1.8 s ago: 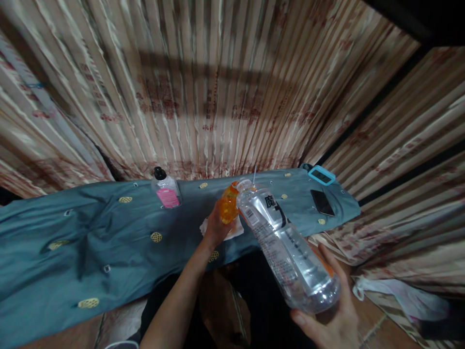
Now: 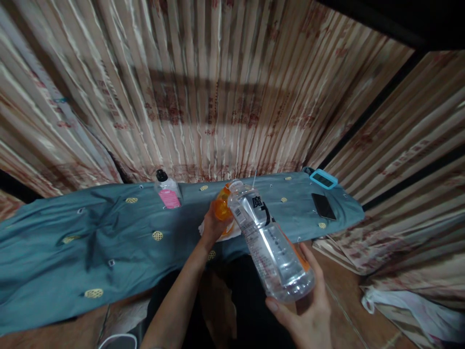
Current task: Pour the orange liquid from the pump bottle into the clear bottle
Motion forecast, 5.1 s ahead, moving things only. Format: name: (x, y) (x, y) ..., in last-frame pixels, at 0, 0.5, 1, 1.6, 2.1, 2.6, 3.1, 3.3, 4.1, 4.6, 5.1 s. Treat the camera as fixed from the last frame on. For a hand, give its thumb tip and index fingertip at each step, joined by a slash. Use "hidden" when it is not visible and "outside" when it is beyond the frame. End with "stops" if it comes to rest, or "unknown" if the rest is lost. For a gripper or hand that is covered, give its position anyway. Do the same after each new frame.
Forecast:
right hand: (265, 289)/(301, 247) (265, 287)/(299, 247) (270, 287)/(302, 248) (271, 288)/(307, 245) (276, 288)/(308, 246) (276, 286)/(307, 244) stops

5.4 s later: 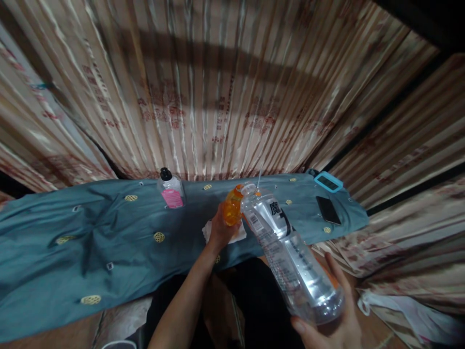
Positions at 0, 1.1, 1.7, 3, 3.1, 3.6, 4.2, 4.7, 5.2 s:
right hand: (292, 305)/(329, 257) (295, 308)/(321, 263) (296, 305)/(315, 267) stops

